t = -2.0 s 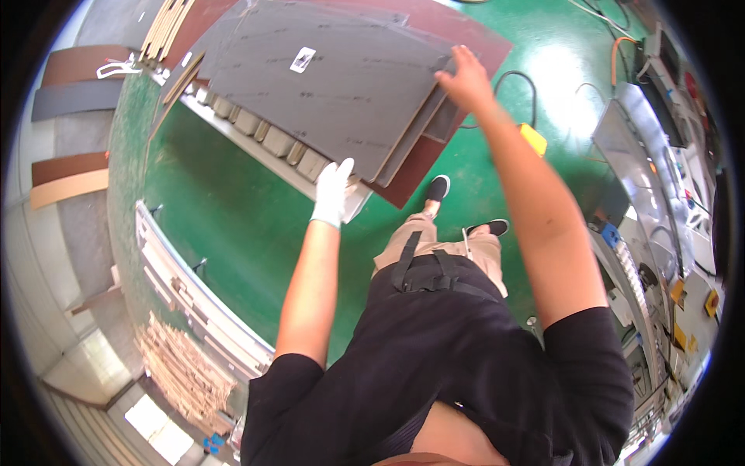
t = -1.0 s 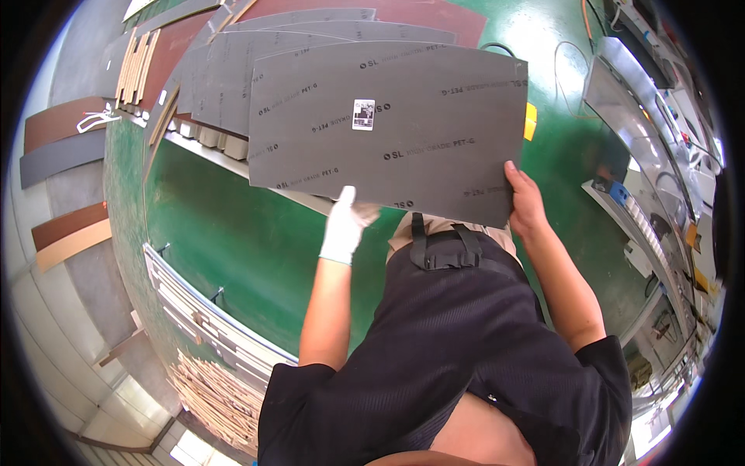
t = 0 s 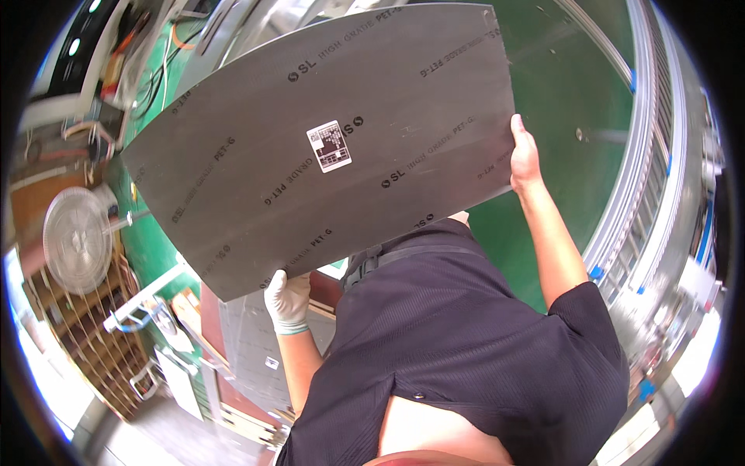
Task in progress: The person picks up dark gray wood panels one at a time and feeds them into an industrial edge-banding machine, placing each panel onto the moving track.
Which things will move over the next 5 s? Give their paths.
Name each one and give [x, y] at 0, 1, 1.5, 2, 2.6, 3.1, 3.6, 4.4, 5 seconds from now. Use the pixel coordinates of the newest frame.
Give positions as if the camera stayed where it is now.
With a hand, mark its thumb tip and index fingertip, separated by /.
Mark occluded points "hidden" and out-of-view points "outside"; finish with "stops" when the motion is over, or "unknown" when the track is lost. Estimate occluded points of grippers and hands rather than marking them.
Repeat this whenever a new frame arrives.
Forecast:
large dark gray wood panel: [343, 142] [342, 67] [363, 26] outside outside hidden hidden hidden hidden
medium dark gray wood panel: [254, 349] [254, 349] [254, 349] [254, 349] [254, 349] [254, 349] [247, 372] [262, 357] [190, 356]
left hand: [282, 273]/[278, 245] [239, 120]/[223, 117] [257, 67]/[223, 55] [286, 21]/[255, 10] [274, 20]/[253, 5] [243, 146]/[228, 131] [296, 350]/[298, 364] [311, 357]/[305, 342] [268, 394]/[262, 373]
right hand: [516, 114]/[490, 116] [467, 152]/[447, 154] [478, 94]/[475, 117] [513, 42]/[502, 54] [521, 22]/[525, 25] [402, 131]/[402, 131] [311, 173]/[315, 170] [276, 262]/[265, 245] [236, 300]/[210, 276]

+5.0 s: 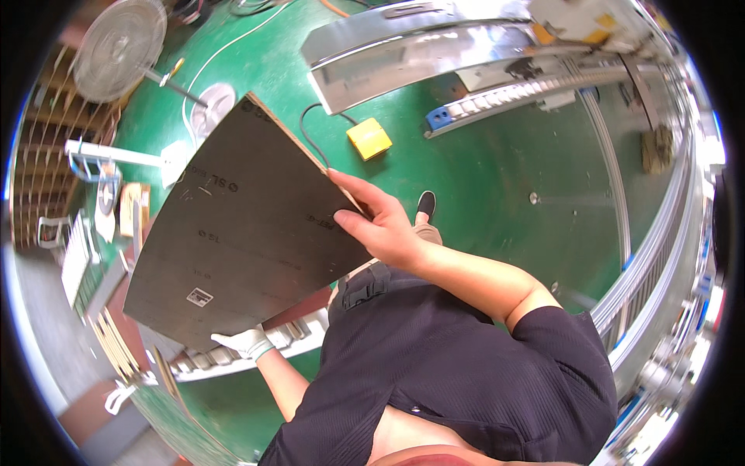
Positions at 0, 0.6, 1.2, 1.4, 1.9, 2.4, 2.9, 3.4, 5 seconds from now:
medium dark gray wood panel: [239, 233] [438, 150] [484, 137] [495, 130] [533, 109] [565, 106] [584, 115] [605, 102] hidden
long narrow dark gray wood panel: [194, 271] [194, 271] [194, 271] [194, 271] [194, 271] [194, 271] hidden hidden [239, 291]
left hand: [211, 340]/[216, 313] [381, 170]/[386, 161] [400, 83]/[392, 57] [414, 74]/[402, 46] [469, 59]/[457, 35] [507, 44]/[493, 23] [498, 42]/[487, 26] [475, 33]/[470, 21] [286, 325]/[284, 317]
right hand: [341, 216]/[331, 173] [536, 259]/[529, 256] [535, 264]/[519, 255] [539, 256]/[520, 251] [577, 231]/[559, 232] [604, 212]/[591, 212] [613, 201]/[610, 197] [525, 247]/[519, 247] [339, 252]/[342, 251]

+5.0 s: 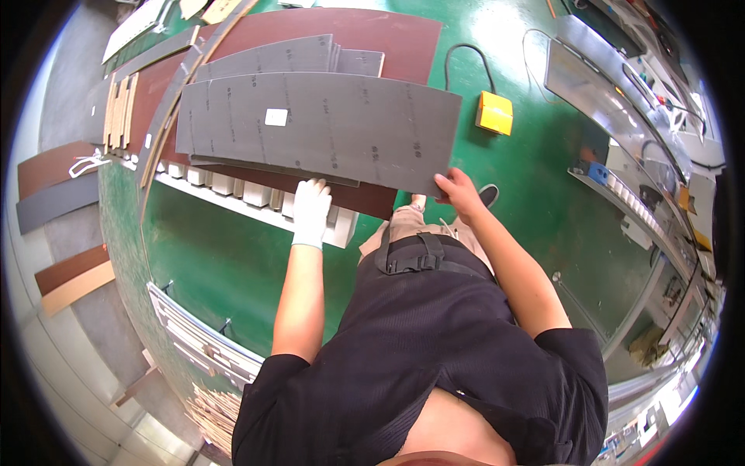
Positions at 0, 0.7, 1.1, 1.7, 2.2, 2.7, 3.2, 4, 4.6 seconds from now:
long narrow dark gray wood panel: [312, 126] [404, 150] [454, 64] hidden [665, 266] [677, 265] [670, 244] [660, 200] [698, 250]
left hand: [323, 191]/[326, 182] [289, 170]/[321, 147] [285, 73]/[326, 38] [684, 195]/[677, 174] [628, 143]/[605, 116] [620, 130]/[595, 111] [576, 117]/[556, 107] [432, 62]/[432, 76] [563, 116]/[555, 81]
right hand: [436, 174]/[434, 175] [536, 226]/[536, 219] [558, 206]/[583, 183] [651, 290]/[656, 247] [622, 283]/[615, 258] [628, 285]/[616, 256] [620, 267]/[601, 263] [628, 234]/[644, 235] [657, 256]/[666, 256]

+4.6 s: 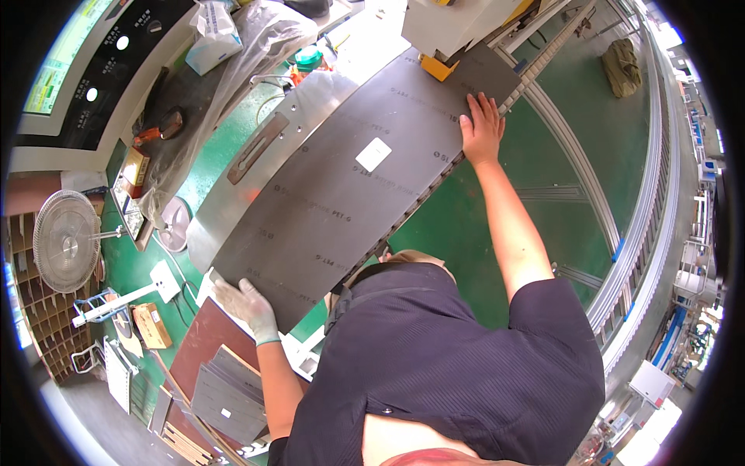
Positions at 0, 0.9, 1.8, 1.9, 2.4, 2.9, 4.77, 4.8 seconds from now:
long narrow dark gray wood panel: [367, 169] [404, 98] [478, 124] [478, 124] [478, 124] hidden hidden hidden
small dark gray panel with loose film: [228, 405] [228, 405] [228, 405] [228, 405] [230, 405] [233, 407] [271, 408] [270, 408]
left hand: [243, 281]/[217, 281] [271, 204]/[240, 196] [277, 198]/[259, 190] [300, 223]/[285, 210] [280, 405]/[284, 405] [287, 397]/[292, 406] [303, 422]/[304, 409] [303, 423]/[305, 410]
right hand: [461, 118]/[470, 97] [440, 115]/[449, 122] [406, 144]/[414, 148] [376, 214]/[386, 209] [378, 210]/[382, 207] [384, 192]/[391, 190] [287, 351]/[302, 337] [287, 352]/[301, 338]

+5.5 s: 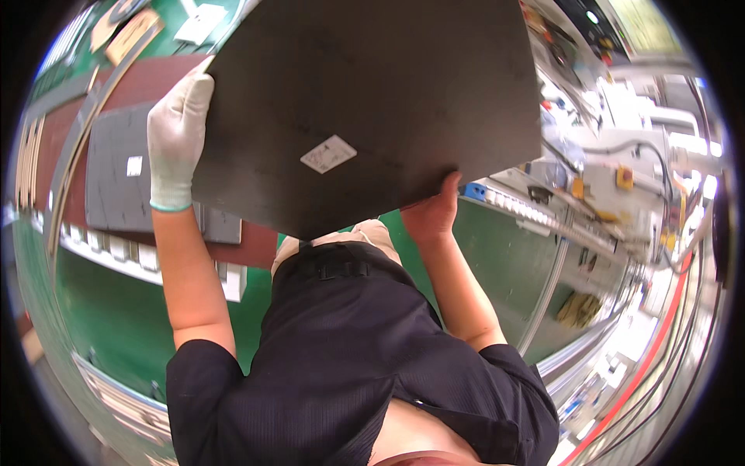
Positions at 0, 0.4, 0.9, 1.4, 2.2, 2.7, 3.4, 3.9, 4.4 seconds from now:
small dark gray panel with loose film: [355, 116] [498, 194] [488, 190] [537, 193] [548, 207] [573, 221] [591, 241] [591, 241] hidden
small dark gray wood panel: [130, 169] [130, 169] [130, 169] [130, 169] [130, 169] [130, 169] [130, 169] [130, 169] [154, 163]
left hand: [205, 76]/[210, 68] [408, 144]/[439, 113] [380, 56]/[380, 57] [453, 126]/[466, 104] [505, 144]/[520, 126] [504, 147]/[513, 135] [441, 186]/[448, 166] [202, 231]/[198, 234] [202, 220]/[179, 229]
right hand: [458, 172]/[417, 148] [472, 251]/[450, 217] [472, 246]/[444, 220] [509, 234]/[493, 217] [550, 250]/[542, 240] [545, 249]/[539, 241] [427, 237]/[424, 244] [423, 210]/[421, 210] [383, 233]/[384, 230]

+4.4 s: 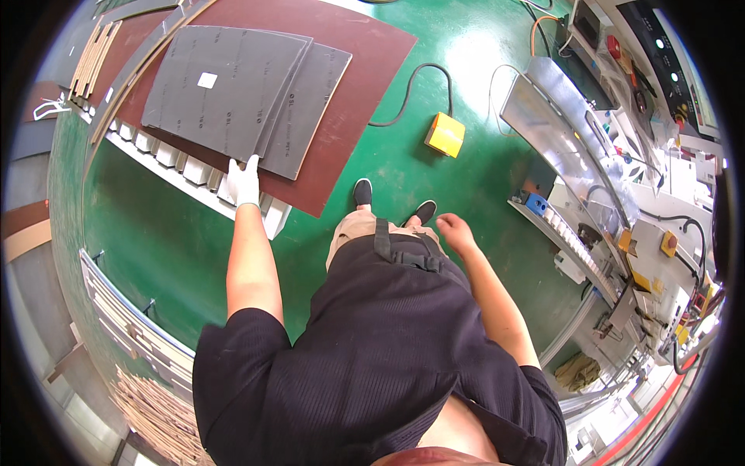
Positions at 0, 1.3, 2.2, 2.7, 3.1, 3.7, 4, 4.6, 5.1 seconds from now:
small dark gray wood panel: [223, 90] [260, 178] [531, 156] [546, 225] [559, 220] [563, 208] [593, 234] [615, 257] [618, 273]
left hand: [258, 156]/[230, 160] [233, 229]/[254, 221] [443, 117]/[443, 85] [518, 149]/[519, 136] [532, 138]/[541, 126] [532, 122]/[535, 101] [525, 121]/[530, 106] [524, 122]/[531, 108] [518, 120]/[525, 106]
right hand: [437, 221]/[438, 218] [356, 146]/[360, 133] [536, 225]/[520, 196] [522, 267]/[505, 240] [544, 266]/[527, 239] [553, 248]/[536, 233] [575, 265]/[561, 249] [578, 276]/[572, 261] [591, 288]/[586, 278]

